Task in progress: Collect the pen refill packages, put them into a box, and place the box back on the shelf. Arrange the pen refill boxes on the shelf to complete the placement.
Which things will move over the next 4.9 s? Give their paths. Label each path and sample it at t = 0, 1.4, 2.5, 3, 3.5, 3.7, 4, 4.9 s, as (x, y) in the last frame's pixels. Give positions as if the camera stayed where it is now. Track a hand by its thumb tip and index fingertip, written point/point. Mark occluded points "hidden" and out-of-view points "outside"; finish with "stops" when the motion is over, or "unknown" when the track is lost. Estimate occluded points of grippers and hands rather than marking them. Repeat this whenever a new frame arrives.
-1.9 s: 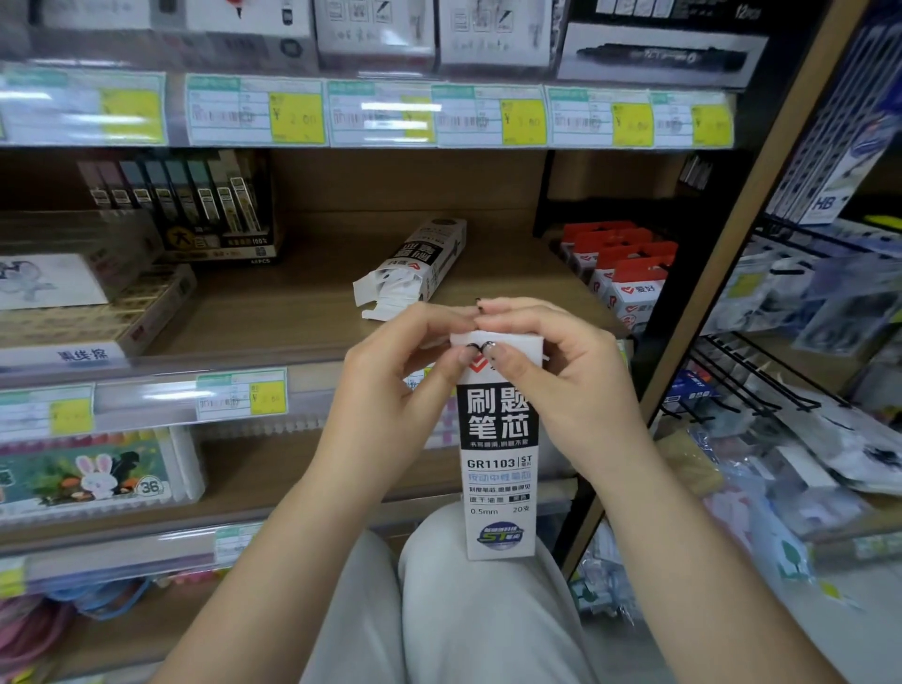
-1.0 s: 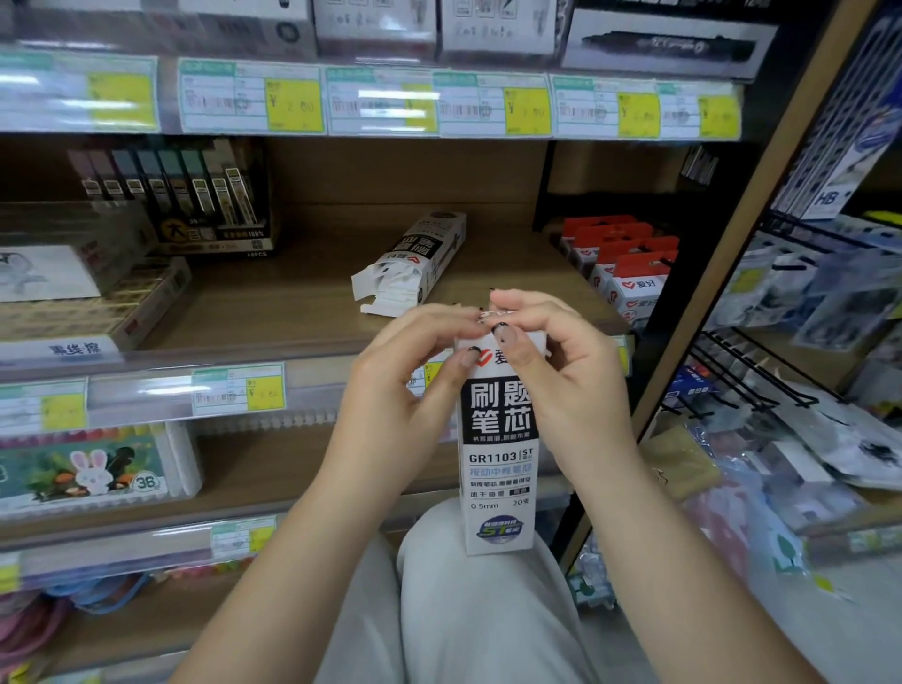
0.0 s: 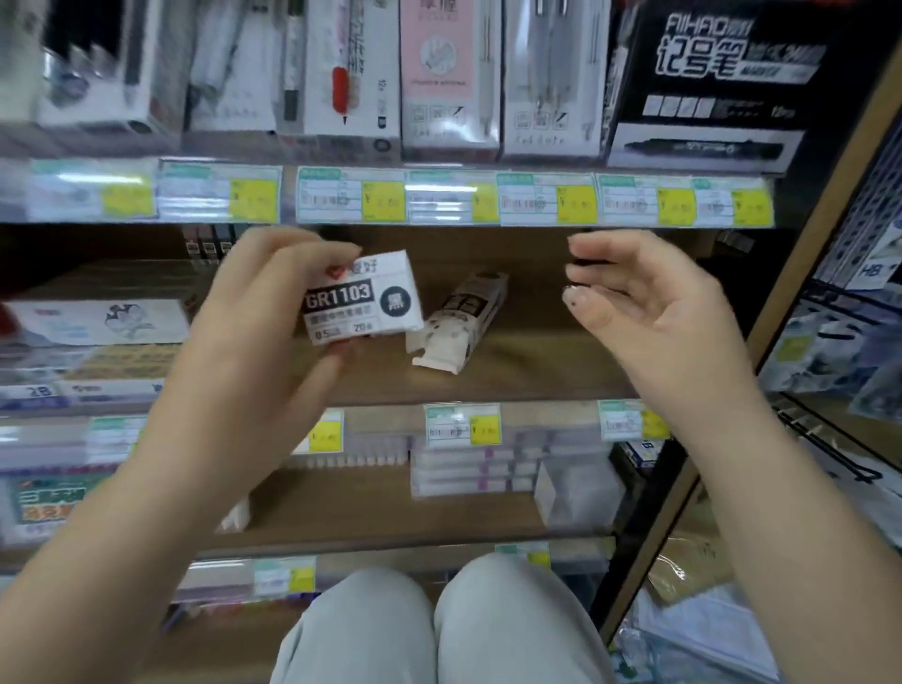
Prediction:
white and black pen refill box: (355, 299) (322, 334) stops
white and black pen refill box: (462, 319) (461, 321) (491, 333) (494, 464) (496, 470) (498, 468) (488, 466) (512, 464)
left hand: (338, 342)/(344, 255) (412, 336)/(412, 333) (456, 267)/(461, 266) (490, 369)/(493, 374) (502, 389)/(497, 372) (492, 391)/(487, 382) (487, 394)/(470, 382) (494, 361)/(473, 326)
right hand: (562, 285)/(569, 236) (473, 328)/(437, 302) (455, 393)/(490, 305) (440, 467)/(493, 422) (439, 481)/(464, 402) (450, 468)/(470, 399) (433, 463)/(457, 402) (466, 412)/(490, 373)

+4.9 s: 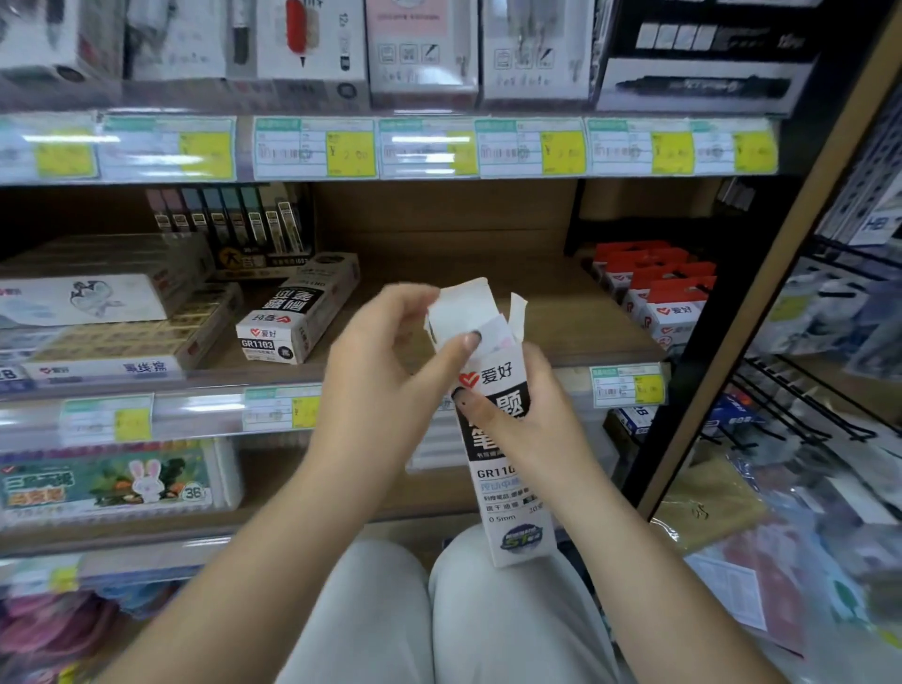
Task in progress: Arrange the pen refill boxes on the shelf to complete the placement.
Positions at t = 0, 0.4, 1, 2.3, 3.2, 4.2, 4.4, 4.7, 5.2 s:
white and black pen refill box: (299, 306) (299, 306) (299, 306) (299, 306) (299, 306) (299, 306) (306, 289) (305, 296) (275, 302)
white and black pen refill box: (499, 434) (504, 436) (506, 440) (507, 453) (500, 414) (424, 304) (414, 303) (384, 303) (369, 308)
left hand: (476, 327)/(454, 290) (503, 365)/(488, 319) (476, 353)/(462, 316) (474, 358)/(493, 355) (509, 380)/(497, 292) (397, 349)/(404, 300) (333, 331)/(322, 293) (314, 334)/(292, 286) (280, 347)/(256, 318)
right hand: (448, 382)/(474, 341) (484, 383)/(488, 312) (508, 346)/(525, 302) (506, 358)/(489, 345) (490, 345)/(480, 310) (444, 343)/(418, 284) (434, 344)/(407, 303) (406, 353)/(376, 314) (364, 343)/(371, 269)

